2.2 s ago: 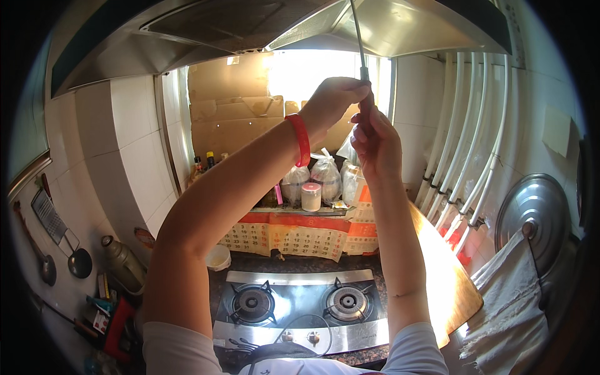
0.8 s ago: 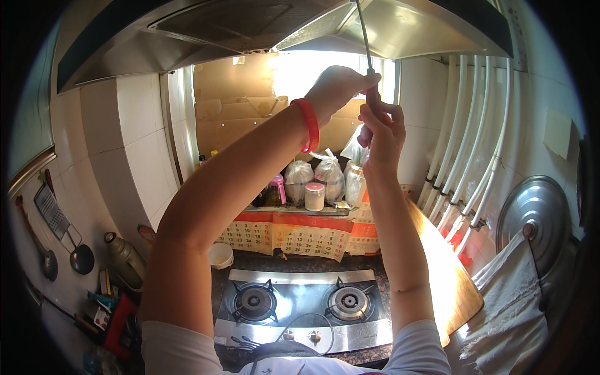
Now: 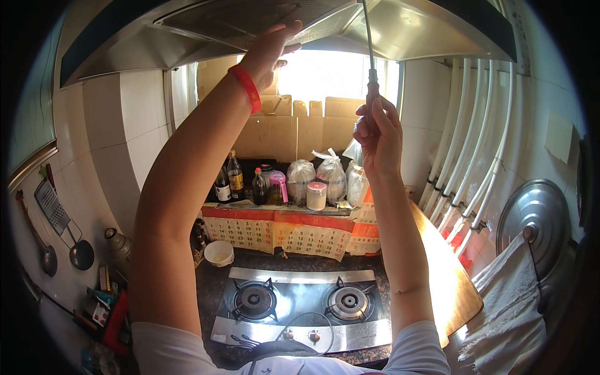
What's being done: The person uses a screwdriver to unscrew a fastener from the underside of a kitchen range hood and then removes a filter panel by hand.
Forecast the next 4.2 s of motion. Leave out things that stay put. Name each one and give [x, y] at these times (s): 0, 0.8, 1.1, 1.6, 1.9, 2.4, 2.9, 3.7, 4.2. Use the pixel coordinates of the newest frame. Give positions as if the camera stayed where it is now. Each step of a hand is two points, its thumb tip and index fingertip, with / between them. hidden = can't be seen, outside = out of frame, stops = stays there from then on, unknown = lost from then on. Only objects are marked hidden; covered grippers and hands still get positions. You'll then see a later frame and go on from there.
red-handled screwdriver: [372, 73] [376, 69] [374, 69] [375, 72] [374, 73] [374, 72] [375, 71] [378, 78] [394, 101]
left hand: [304, 22]/[292, 28] [228, 9]/[217, 14] [212, 8]/[203, 10] [218, 16]/[196, 22] [221, 18]/[205, 22] [300, 17]/[303, 21] [355, 3]/[358, 10] outside outside/[359, 3]
right hand: [378, 103]/[373, 99] [379, 104]/[377, 99] [377, 103]/[375, 100] [378, 105]/[376, 101] [378, 108]/[376, 101] [379, 105]/[376, 100] [379, 104]/[377, 101] [380, 108]/[378, 103] [394, 136]/[394, 128]

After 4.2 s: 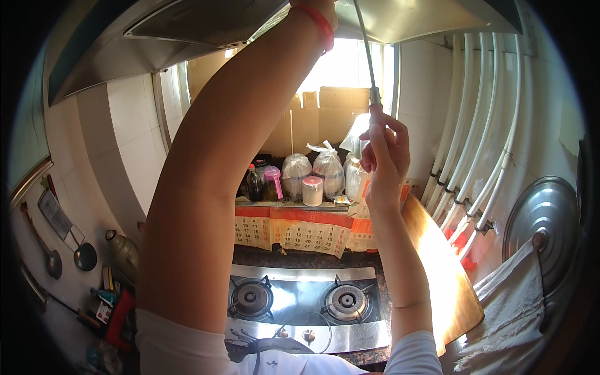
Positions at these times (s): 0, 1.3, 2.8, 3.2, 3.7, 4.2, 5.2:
red-handled screwdriver: [373, 86] [335, 193] [273, 215] [235, 155] [159, 92] [149, 81] [152, 84]
left hand: outside [145, 296]/[145, 295] [143, 356]/[145, 360] [90, 316]/[88, 313] [97, 180]/[102, 172] [127, 68]/[137, 58] [142, 54]/[147, 43]
right hand: [375, 129]/[376, 119] [342, 223]/[342, 209] [279, 248]/[285, 237] [246, 195]/[249, 176] [167, 117]/[173, 111] [157, 100]/[163, 100] [158, 107]/[157, 104]

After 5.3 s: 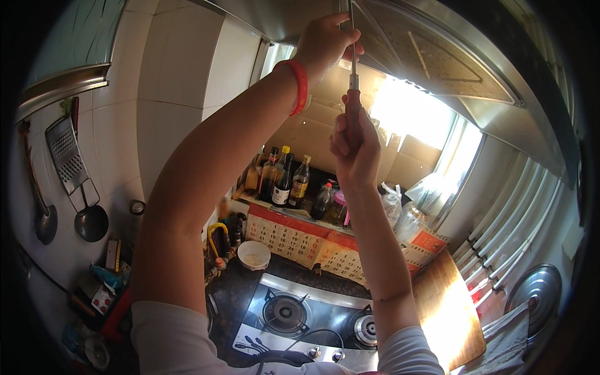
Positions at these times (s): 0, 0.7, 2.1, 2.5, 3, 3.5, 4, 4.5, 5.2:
red-handled screwdriver: [353, 75] [351, 76] [344, 74] [341, 74] [341, 73] [337, 74] [351, 77] stops
right hand: [364, 112]/[346, 101] [361, 111]/[342, 100] [352, 111]/[329, 97] [346, 109]/[325, 96] [348, 107]/[332, 100] [339, 105]/[322, 101] [352, 107]/[344, 104] [353, 107]/[340, 102] [354, 106]/[338, 102]

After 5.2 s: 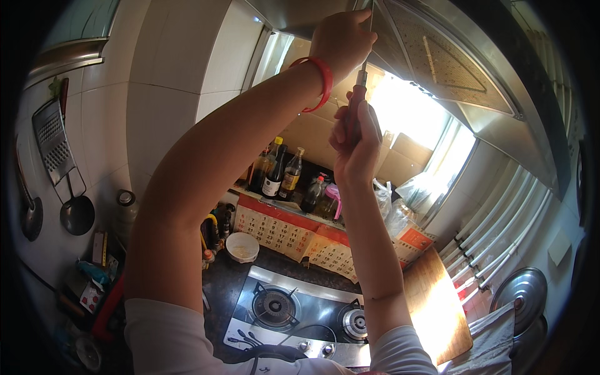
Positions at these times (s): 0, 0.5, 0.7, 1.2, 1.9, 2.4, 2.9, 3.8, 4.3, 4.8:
red-handled screwdriver: [362, 73] [359, 72] [360, 73] [362, 73] [355, 72] [366, 73] [369, 76] [367, 89] [375, 98] [398, 96]
metal mesh range hood filter panel: [439, 63] [439, 63] [439, 63] [439, 63] [439, 63] [439, 63] [439, 63] [435, 68] [434, 81] [437, 79]
left hand: [373, 38]/[366, 17] [371, 37]/[365, 16] [372, 37]/[366, 17] [372, 48]/[365, 39] [370, 52]/[367, 57] [375, 48]/[377, 58] outside/[371, 2] outside/[369, 5] outside/[368, 9] outside/[375, 9]
right hand: [368, 104]/[350, 98] [366, 104]/[348, 98] [366, 104]/[348, 98] [360, 101]/[354, 101] [343, 114]/[343, 119] [372, 112]/[353, 105] [358, 109]/[365, 108] [360, 127]/[364, 120] [367, 136]/[375, 126] [400, 137]/[407, 121]

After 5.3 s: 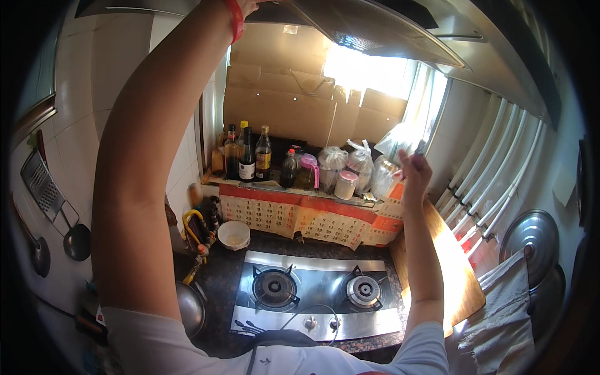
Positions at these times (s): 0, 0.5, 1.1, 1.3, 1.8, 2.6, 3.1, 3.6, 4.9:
red-handled screwdriver: [420, 150] [482, 109] [487, 146] [490, 182] [460, 269] [401, 284] [378, 286] [370, 288] [372, 282]
metal mesh range hood filter panel: [367, 26] [375, 43] [352, 71] [358, 93] [324, 210] [299, 281] [283, 285] stops
left hand: outside outside [250, 41]/[254, 55] [243, 81]/[253, 91] [217, 218]/[230, 219] [235, 320]/[241, 322] [229, 322]/[234, 325] [231, 328]/[234, 327] [231, 337]/[233, 335]
right hand: [412, 156]/[413, 162] [473, 83]/[456, 77] [458, 121]/[448, 115] [464, 156]/[453, 147] [435, 253]/[428, 245] [376, 288]/[372, 284] [354, 294]/[352, 289] [351, 293]/[350, 291] [352, 290]/[350, 283]

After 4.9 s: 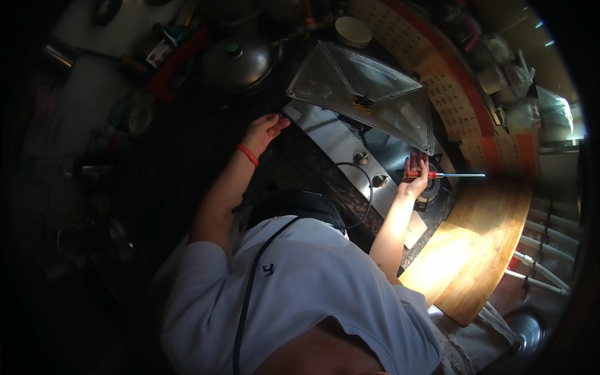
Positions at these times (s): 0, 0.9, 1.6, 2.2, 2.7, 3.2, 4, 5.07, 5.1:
red-handled screwdriver: [443, 175] [459, 187] [420, 184] [413, 192] [391, 199] hidden hidden hidden hidden
metal mesh range hood filter panel: [364, 96] [364, 96] [364, 96] [364, 96] [364, 96] [364, 96] [364, 96] [388, 86] [385, 85]
left hand: [275, 117]/[279, 116] [206, 144]/[211, 144] [193, 115]/[193, 115] [187, 104]/[184, 104] [179, 108]/[177, 109] [166, 119]/[168, 115] [214, 127]/[217, 123] [302, 94]/[298, 88] [301, 96]/[298, 90]
right hand: [422, 162]/[426, 155] [434, 175]/[436, 174] [392, 181]/[396, 178] [383, 190]/[386, 188] [369, 202]/[373, 200] [395, 257]/[402, 260] [414, 249]/[419, 250] [457, 139]/[456, 138] [461, 139]/[460, 139]

